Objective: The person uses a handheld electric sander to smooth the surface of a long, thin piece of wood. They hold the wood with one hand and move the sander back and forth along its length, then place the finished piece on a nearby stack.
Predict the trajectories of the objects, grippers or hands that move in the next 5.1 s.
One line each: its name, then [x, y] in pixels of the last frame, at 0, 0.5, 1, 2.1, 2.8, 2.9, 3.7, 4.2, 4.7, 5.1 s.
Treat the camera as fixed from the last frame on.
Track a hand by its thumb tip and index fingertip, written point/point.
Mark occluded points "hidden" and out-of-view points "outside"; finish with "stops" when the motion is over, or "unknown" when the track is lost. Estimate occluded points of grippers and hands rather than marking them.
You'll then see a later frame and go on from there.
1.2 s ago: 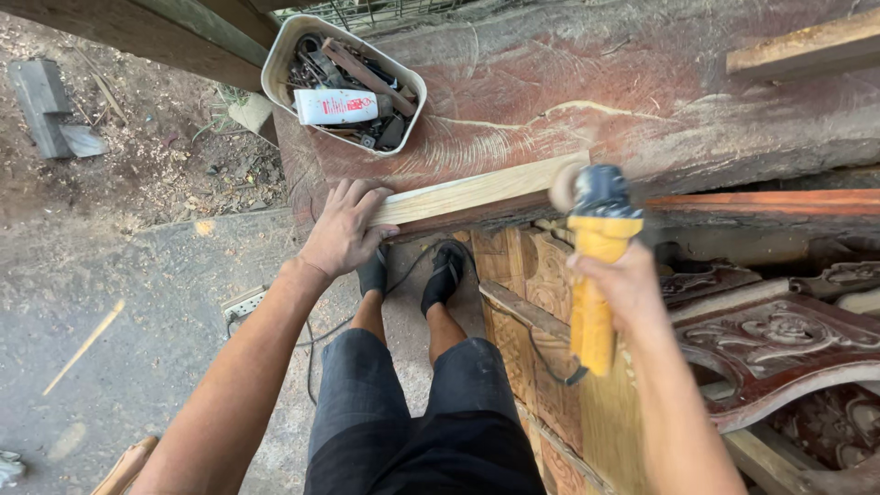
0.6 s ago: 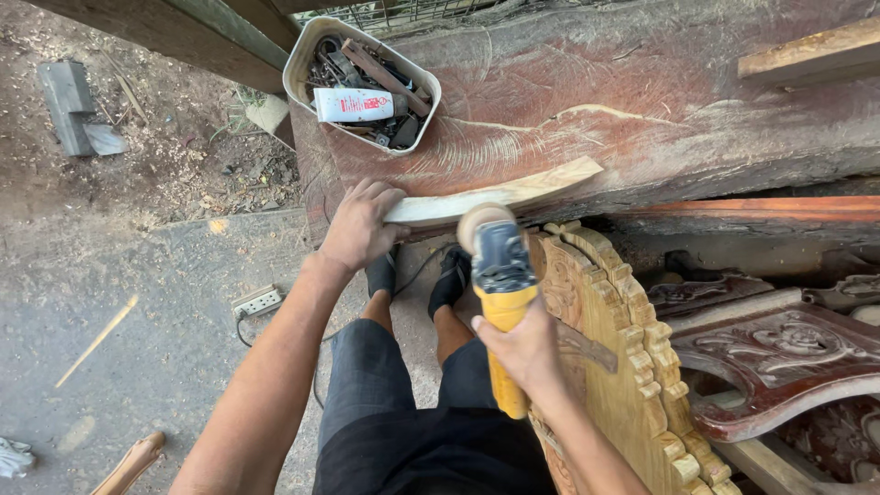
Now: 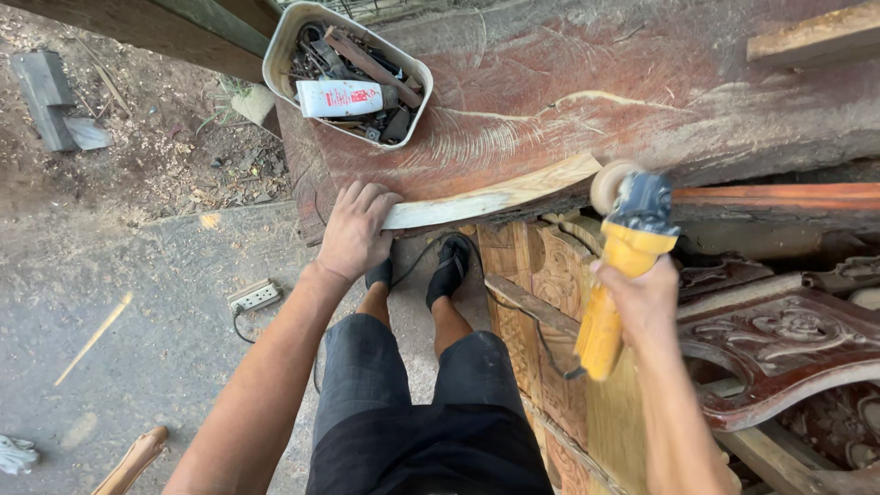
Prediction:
yellow electric sander: [626, 261] [541, 274] [509, 283] [597, 253] [478, 291] [507, 284] [504, 301] [604, 267] [512, 295] [532, 282]
long thin curved wood piece: [484, 201] [473, 203] [473, 200] [481, 187] [478, 197] [475, 195] stops
left hand: [389, 225]/[400, 197] [387, 227]/[396, 199] [386, 226]/[399, 197] [391, 225]/[391, 194] [381, 225]/[393, 194] [380, 224]/[393, 196] [376, 222]/[386, 180] [380, 225]/[389, 180] [392, 227]/[396, 191] [387, 225]/[396, 191]
right hand: [592, 261]/[613, 236] [514, 286]/[526, 263] [484, 298]/[496, 265] [572, 263]/[586, 237] [459, 307]/[485, 271] [482, 300]/[500, 267] [477, 321]/[498, 287] [577, 273]/[594, 250] [485, 311]/[510, 274] [504, 292]/[523, 265]

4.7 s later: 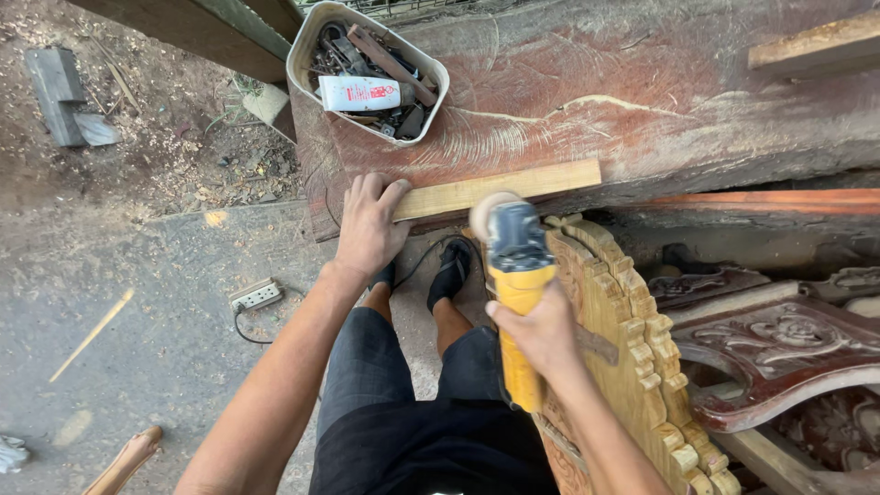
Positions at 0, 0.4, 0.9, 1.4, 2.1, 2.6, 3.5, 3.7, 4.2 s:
yellow electric sander: [520, 292] [539, 279] [563, 274] [559, 255] [569, 271] [551, 266] [574, 238] [575, 242] [570, 256]
left hand: [402, 222]/[406, 187] [397, 220]/[407, 186] [399, 223]/[404, 183] [392, 222]/[402, 185] [398, 221]/[405, 183] [396, 220]/[404, 183] [410, 230]/[420, 200] [420, 228]/[426, 193] [407, 235]/[416, 194]
right hand: [492, 306]/[517, 271] [512, 289]/[530, 263] [531, 279]/[549, 258] [531, 265]/[547, 237] [538, 281]/[557, 257] [520, 273]/[532, 246] [549, 238]/[561, 213] [553, 249]/[562, 222] [548, 263]/[553, 238]

